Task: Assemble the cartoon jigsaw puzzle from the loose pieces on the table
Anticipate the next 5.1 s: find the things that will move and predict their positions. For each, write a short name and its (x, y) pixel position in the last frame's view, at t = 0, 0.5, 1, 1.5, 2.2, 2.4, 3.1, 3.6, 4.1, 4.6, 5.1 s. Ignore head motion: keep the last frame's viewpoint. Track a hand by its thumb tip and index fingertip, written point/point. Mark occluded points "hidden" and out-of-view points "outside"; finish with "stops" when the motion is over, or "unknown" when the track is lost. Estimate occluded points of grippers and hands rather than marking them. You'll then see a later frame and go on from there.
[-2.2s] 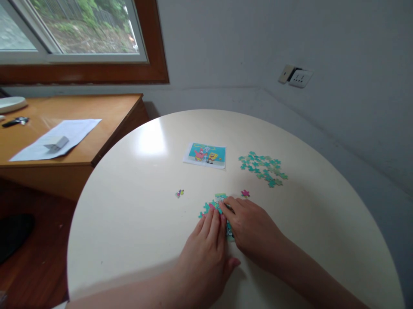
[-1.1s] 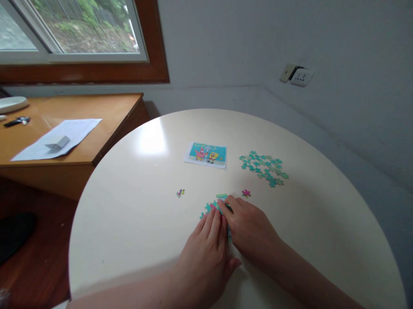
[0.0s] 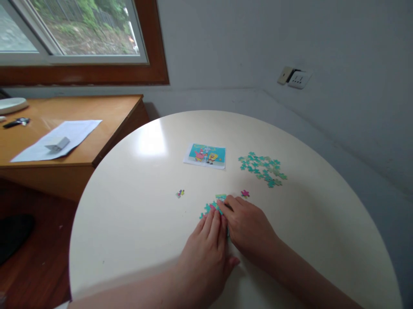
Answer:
partly assembled cartoon puzzle: (221, 215) (221, 215) (221, 215) (227, 217) (226, 227) (227, 229) (226, 232) stops
left hand: (239, 258)/(227, 219) (239, 258)/(227, 219) (238, 256)/(227, 218) (227, 230)/(226, 222) (216, 219)/(215, 211) (215, 219)/(214, 213) (217, 214)/(215, 213) (215, 211)/(214, 216) (213, 211)/(214, 214) (214, 217)/(210, 211) (211, 210)/(210, 211)
right hand: (224, 214)/(218, 207) (224, 213)/(217, 204) (225, 214)/(217, 209) (234, 200)/(223, 199) (234, 201)/(226, 204) (234, 201)/(227, 205) (222, 206)/(218, 207) (220, 208)/(216, 209) (220, 207)/(216, 209) (223, 208)/(215, 201) (225, 199)/(218, 195)

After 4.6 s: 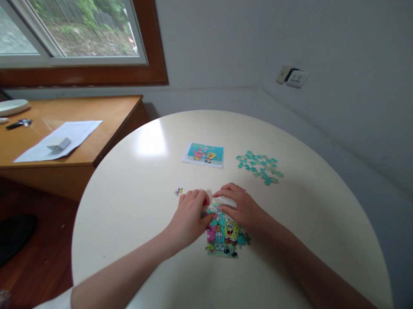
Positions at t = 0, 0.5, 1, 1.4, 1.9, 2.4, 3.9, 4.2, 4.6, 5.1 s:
partly assembled cartoon puzzle: (222, 230) (222, 229) (229, 232) (229, 233) (238, 243) (238, 243) (231, 234) stops
pink puzzle piece: (242, 190) (242, 190) (242, 190) (242, 190) (241, 188) (236, 183) (215, 209) stops
left hand: (212, 214)/(208, 208) (209, 207)/(208, 208) (237, 247)/(231, 210) (226, 222)/(221, 194) (212, 222)/(221, 209) (243, 269)/(234, 223) (212, 215)/(214, 210) (210, 214)/(211, 209) (207, 212)/(211, 214) (204, 213)/(209, 217)
right hand: (220, 205)/(212, 199) (222, 197)/(215, 192) (248, 176)/(241, 175) (242, 192)/(241, 188) (239, 189)/(241, 188) (233, 183)/(235, 182) (215, 212)/(212, 206) (215, 212)/(214, 207) stops

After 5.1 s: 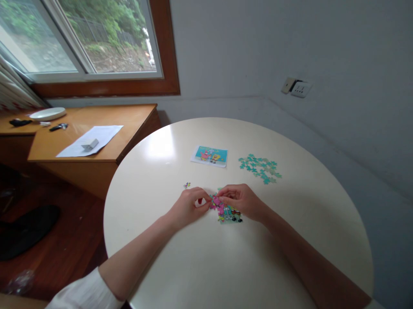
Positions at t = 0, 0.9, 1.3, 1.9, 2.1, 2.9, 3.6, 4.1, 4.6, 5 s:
pink puzzle piece: (216, 199) (218, 203) (218, 204) (216, 209) stops
left hand: (208, 203)/(212, 205) (208, 211)/(208, 218) (208, 213)/(208, 219) (208, 213)/(209, 218) (207, 212)/(208, 219) (207, 213)/(210, 217) (202, 210)/(214, 212) (203, 211)/(214, 217) (204, 212)/(212, 221) (187, 187)/(193, 188)
right hand: (218, 201)/(217, 200) (221, 196)/(218, 197) (220, 198)/(217, 200) (220, 208)/(218, 209) (219, 209)/(218, 211) (218, 210)/(218, 213) (218, 211)/(218, 214) (219, 210)/(218, 213) (219, 208)/(219, 211) (227, 189)/(227, 191)

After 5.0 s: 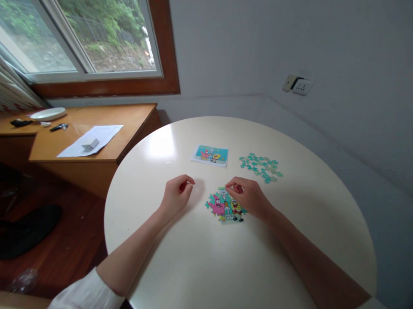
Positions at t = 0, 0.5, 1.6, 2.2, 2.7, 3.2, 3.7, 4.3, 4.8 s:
purple and yellow puzzle piece: (187, 183) (186, 182) (190, 179) (193, 182) (213, 207) (216, 213) (216, 215) (217, 216) (218, 218)
left hand: (187, 186)/(193, 187) (188, 184)/(186, 179) (192, 181)/(190, 180) (196, 180)/(192, 181) (214, 208)/(211, 209) (213, 216)/(215, 216) (215, 216)/(215, 217) (214, 216)/(215, 219) (217, 224)/(216, 221)

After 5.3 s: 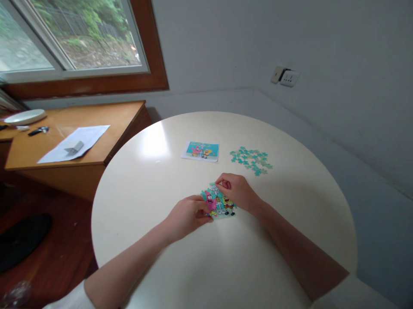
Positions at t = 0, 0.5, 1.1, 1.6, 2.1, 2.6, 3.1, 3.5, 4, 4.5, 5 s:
left hand: (210, 219)/(209, 220) (204, 210)/(207, 213) (204, 212)/(200, 215) (202, 201)/(199, 208) (218, 221)/(221, 196) (220, 223)/(222, 201) (235, 206)/(225, 182) (238, 201)/(224, 180) (238, 202)/(224, 181) (240, 217)/(225, 192) (188, 175)/(187, 166)
right hand: (218, 185)/(217, 187) (219, 185)/(217, 187) (219, 185)/(217, 187) (221, 182)/(220, 183) (229, 172)/(225, 170) (234, 169)/(230, 165) (243, 165)/(239, 161) (243, 165)/(239, 161) (244, 166)/(240, 162) (242, 168)/(238, 166) (226, 183)/(223, 168)

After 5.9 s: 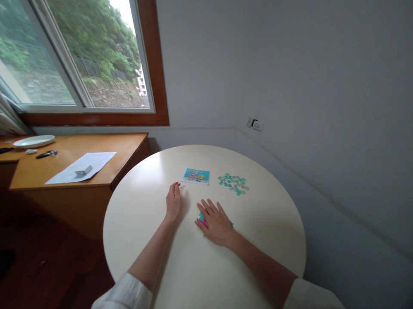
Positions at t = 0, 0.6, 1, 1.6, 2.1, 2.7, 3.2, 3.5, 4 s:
pile of teal puzzle pieces: (234, 183) (234, 183) (234, 183) (234, 183) (234, 183) (232, 181) (229, 178) (232, 185) (234, 198)
right hand: (197, 221)/(198, 205) (196, 220)/(198, 203) (206, 209)/(210, 192) (205, 216)/(207, 198) (202, 218)/(204, 202) (226, 179)/(234, 173) (219, 181)/(222, 174) (223, 189)/(224, 180) (229, 188)/(236, 179)

